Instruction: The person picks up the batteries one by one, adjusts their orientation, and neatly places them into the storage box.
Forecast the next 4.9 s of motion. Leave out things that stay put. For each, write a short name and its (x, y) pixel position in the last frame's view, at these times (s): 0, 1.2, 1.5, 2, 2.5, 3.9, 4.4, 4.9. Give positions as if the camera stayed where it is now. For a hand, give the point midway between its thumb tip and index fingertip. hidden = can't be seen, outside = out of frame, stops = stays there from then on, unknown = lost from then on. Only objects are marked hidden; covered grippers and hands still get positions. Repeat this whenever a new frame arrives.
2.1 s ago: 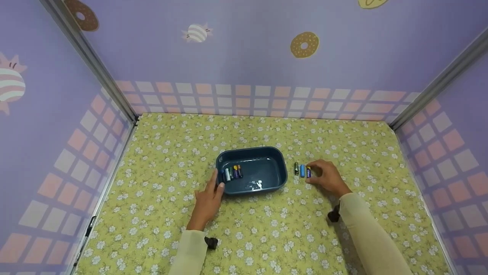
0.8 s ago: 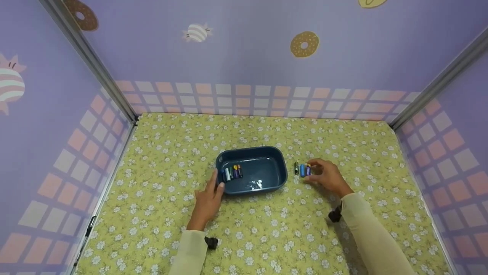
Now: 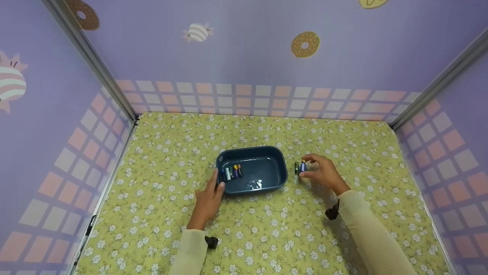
purple battery with yellow tip: (303, 166) (282, 158) (276, 158) (264, 156) (252, 157) (244, 169) stops
right hand: (298, 163) (277, 156) (270, 155) (258, 155) (248, 156) (239, 166) stops

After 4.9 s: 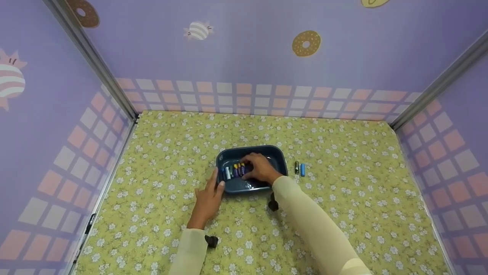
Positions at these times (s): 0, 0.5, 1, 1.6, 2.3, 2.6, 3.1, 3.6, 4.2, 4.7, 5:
right hand: (238, 167) (240, 167) (245, 166) (254, 158) (295, 147) (303, 151) (302, 162) (298, 167) (298, 167) (299, 165) (297, 161)

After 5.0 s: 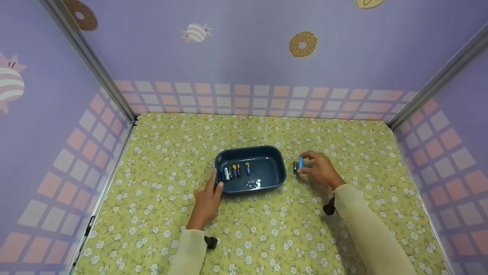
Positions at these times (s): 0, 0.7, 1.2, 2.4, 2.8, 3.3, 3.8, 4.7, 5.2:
light blue battery: (300, 163) (291, 158) (278, 156) (253, 162) (252, 165) (252, 167) (248, 168) stops
right hand: (296, 161) (285, 155) (273, 153) (249, 160) (247, 163) (247, 166) (243, 167) (243, 167) (249, 159)

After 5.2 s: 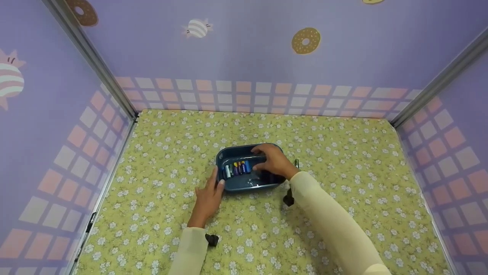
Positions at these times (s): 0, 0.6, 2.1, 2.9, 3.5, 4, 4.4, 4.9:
black and green battery: (297, 164) (297, 164) (297, 164) (297, 165) (298, 165) (298, 163) (294, 157) (285, 152)
right hand: (250, 157) (283, 140) (293, 162) (291, 163) (293, 164) (292, 162) (289, 155) (278, 150)

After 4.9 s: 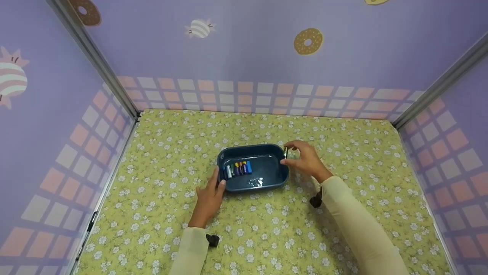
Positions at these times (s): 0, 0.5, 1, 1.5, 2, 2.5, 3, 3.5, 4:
black and green battery: (286, 153) (274, 152) (262, 153) (254, 160) (253, 163) stops
right hand: (280, 151) (269, 150) (257, 152) (249, 158) (248, 162) stops

